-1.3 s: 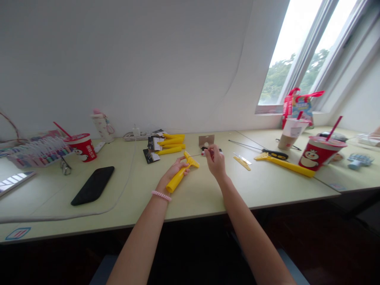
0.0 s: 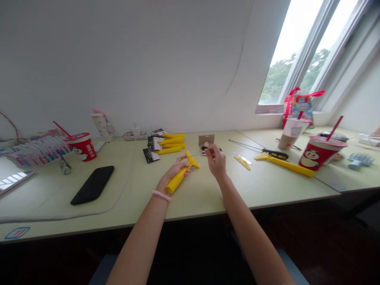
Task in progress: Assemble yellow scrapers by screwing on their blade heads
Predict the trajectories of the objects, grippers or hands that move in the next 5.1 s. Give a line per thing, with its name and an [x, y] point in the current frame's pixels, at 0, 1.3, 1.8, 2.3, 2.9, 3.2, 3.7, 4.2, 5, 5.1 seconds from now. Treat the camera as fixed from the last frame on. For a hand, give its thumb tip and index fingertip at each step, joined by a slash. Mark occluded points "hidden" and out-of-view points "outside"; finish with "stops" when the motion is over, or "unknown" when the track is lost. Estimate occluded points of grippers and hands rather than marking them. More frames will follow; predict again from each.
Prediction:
yellow scraper: [180, 176] [175, 167] [178, 162] [184, 161] [190, 159] [200, 167] [219, 173] [201, 157] [168, 150] [168, 150]
black and white cardboard sleeve: [205, 151] [210, 152] [213, 146] [206, 168] [207, 165] [203, 166] [207, 164] [190, 154] [153, 149] [152, 152]
left hand: [190, 166]/[189, 156] [177, 156]/[178, 151] [173, 154]/[174, 149] [176, 153]/[177, 150] [185, 152]/[186, 154] [195, 160]/[197, 160] [202, 163]/[207, 159] [190, 157]/[185, 146] [160, 157]/[153, 148] [166, 166]/[162, 155]
right hand: [207, 150]/[207, 153] [213, 153]/[215, 150] [215, 151]/[224, 145] [214, 168]/[209, 161] [212, 165]/[208, 161] [212, 170]/[209, 167] [214, 163]/[211, 158] [211, 162]/[207, 148] [215, 162]/[210, 161] [215, 163]/[210, 163]

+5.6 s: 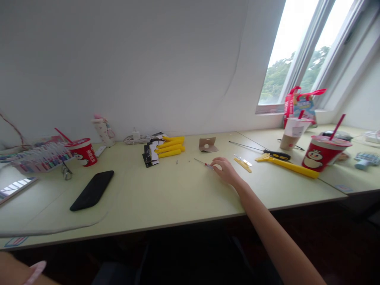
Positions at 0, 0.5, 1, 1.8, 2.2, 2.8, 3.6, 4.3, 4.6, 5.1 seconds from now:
yellow scraper: [286, 165] [286, 165] [286, 165] [255, 154] [209, 161] [206, 164] [205, 166] [204, 167] [201, 167] [186, 172]
right hand: [215, 167]/[210, 167] [212, 164]/[209, 160] [239, 158]/[241, 154] [252, 155]/[254, 155] [205, 156]/[208, 154] [203, 158]/[205, 158] [200, 160]/[202, 161] [200, 161]/[201, 160] [198, 158]/[198, 157] [194, 161]/[190, 164]

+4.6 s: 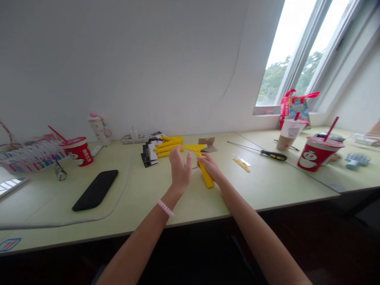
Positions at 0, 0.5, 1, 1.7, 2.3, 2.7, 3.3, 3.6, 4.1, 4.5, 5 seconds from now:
yellow scraper: [202, 166] [188, 171] [179, 169] [186, 175] [189, 176] [189, 179] [190, 179] [191, 177] [191, 180] [187, 181] [192, 183]
metal scraper blade: [243, 161] [243, 161] [243, 161] [242, 160] [241, 160] [229, 158] [205, 152] [202, 157] [200, 156] [194, 156] [192, 155]
left hand: [191, 156]/[187, 150] [182, 155]/[186, 157] [169, 156]/[171, 158] [184, 156]/[186, 160] [186, 157]/[187, 162] [189, 158]/[190, 163] [190, 159]/[191, 163] [192, 158]/[192, 160] [193, 157]/[191, 156] [187, 155]/[186, 155] [195, 159]/[185, 153]
right hand: [198, 157]/[198, 156] [194, 160]/[190, 163] [225, 159]/[220, 157] [247, 163]/[250, 164] [247, 168]/[247, 166] unknown

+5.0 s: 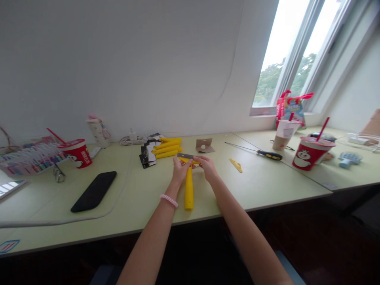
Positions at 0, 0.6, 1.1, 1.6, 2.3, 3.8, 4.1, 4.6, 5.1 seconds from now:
metal scraper blade: [188, 156] [188, 156] [189, 156] [190, 158] [189, 159] [189, 161] [187, 164] hidden hidden
yellow plastic clamp plate: [236, 165] [236, 165] [236, 165] [236, 165] [236, 165] hidden [192, 157] [191, 162] [187, 163]
left hand: [192, 160]/[182, 153] [190, 157]/[188, 156] [190, 157]/[189, 155] [185, 156]/[186, 159] [182, 157]/[183, 160] [188, 162]/[186, 163] [190, 163]/[188, 164] [190, 164]/[191, 163] [187, 163]/[189, 164]

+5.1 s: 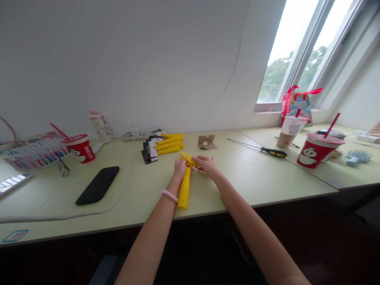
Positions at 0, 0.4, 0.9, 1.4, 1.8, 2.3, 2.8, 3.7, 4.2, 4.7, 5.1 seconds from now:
left hand: [189, 159]/[191, 160] [187, 159]/[190, 160] [186, 157]/[190, 159] [180, 154]/[187, 158] [182, 157]/[184, 157] [182, 158]/[184, 158] [181, 158]/[184, 158] [178, 154]/[183, 157] stops

